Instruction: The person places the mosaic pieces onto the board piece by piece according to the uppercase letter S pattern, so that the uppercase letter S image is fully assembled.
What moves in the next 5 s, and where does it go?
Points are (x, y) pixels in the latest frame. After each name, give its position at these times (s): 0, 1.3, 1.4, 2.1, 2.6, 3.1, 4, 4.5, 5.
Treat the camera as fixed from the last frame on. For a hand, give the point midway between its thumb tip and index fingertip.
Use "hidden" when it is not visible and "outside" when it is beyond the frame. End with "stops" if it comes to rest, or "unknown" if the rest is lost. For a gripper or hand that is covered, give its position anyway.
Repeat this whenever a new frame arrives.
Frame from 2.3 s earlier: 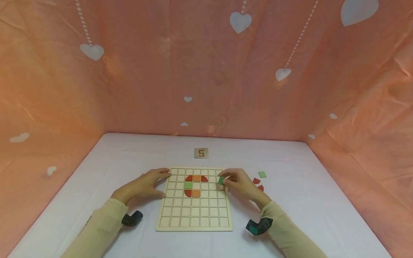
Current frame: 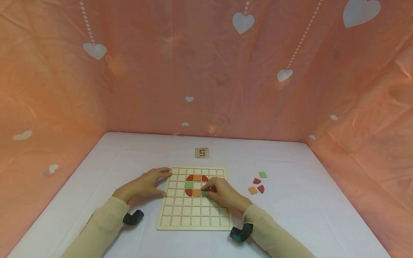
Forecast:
right hand: (200, 192) (207, 186) (208, 185) (222, 177) (234, 171) (244, 168) (260, 174) stops

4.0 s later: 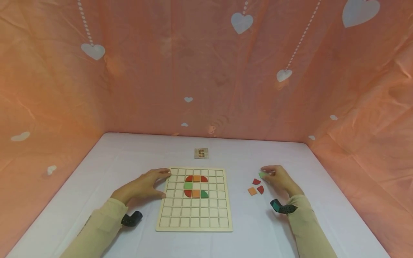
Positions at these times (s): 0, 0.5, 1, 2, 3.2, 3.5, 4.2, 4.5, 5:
light green square tile: (262, 174) (263, 175) (263, 174) (253, 170) (234, 178) (230, 181) (215, 190) (209, 197) (206, 203)
right hand: (260, 174) (261, 176) (261, 175) (250, 172) (231, 180) (227, 183) (212, 193) (206, 199) (203, 204)

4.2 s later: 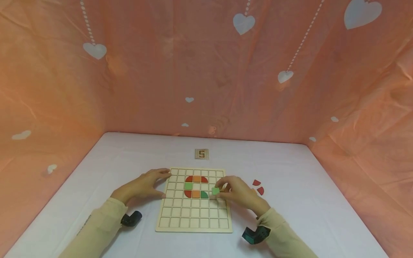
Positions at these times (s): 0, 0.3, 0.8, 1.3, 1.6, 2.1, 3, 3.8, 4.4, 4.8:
light green square tile: (216, 191) (209, 197) (206, 204) stops
right hand: (212, 194) (206, 200) (203, 205) (202, 204) (201, 204) (201, 205) (211, 189) (245, 167) (254, 183) (254, 184)

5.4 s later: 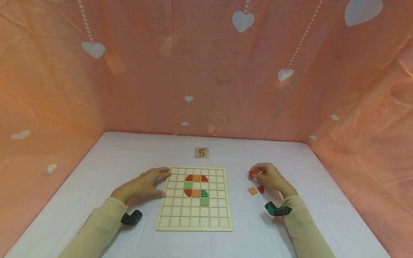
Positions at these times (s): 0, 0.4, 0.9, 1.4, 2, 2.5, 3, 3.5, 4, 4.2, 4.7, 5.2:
red quarter-circle tile: (252, 174) (245, 173) (236, 177) (224, 186) (215, 195) (212, 200) (209, 205) (205, 210) stops
right hand: (249, 174) (243, 174) (235, 177) (222, 187) (213, 196) (210, 200) (206, 205) (203, 210) stops

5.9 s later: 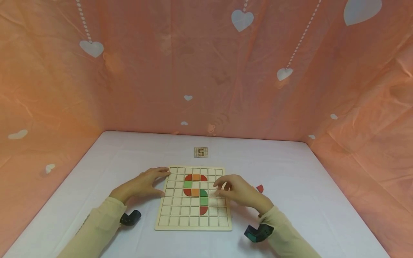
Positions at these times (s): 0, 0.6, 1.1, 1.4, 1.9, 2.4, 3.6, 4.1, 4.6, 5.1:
orange square tile: (252, 190) (252, 190) (252, 190) (252, 190) (252, 190) (250, 183) (221, 179) (205, 189) (195, 208) (195, 210)
right hand: (212, 192) (234, 180) (244, 187) (249, 191) (251, 192) (249, 186) (219, 181) (203, 191) (193, 209) (192, 213)

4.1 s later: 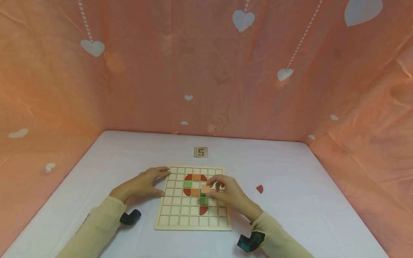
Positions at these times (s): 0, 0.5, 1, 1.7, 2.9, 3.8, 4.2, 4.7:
orange square tile: (205, 188) (195, 207) stops
red quarter-circle tile: (260, 188) (260, 188) (260, 188) (260, 188) hidden (260, 188) (257, 186) (251, 177)
right hand: (203, 191) (193, 209) (192, 212) (194, 207) (239, 178) (258, 191) (255, 186) (248, 178)

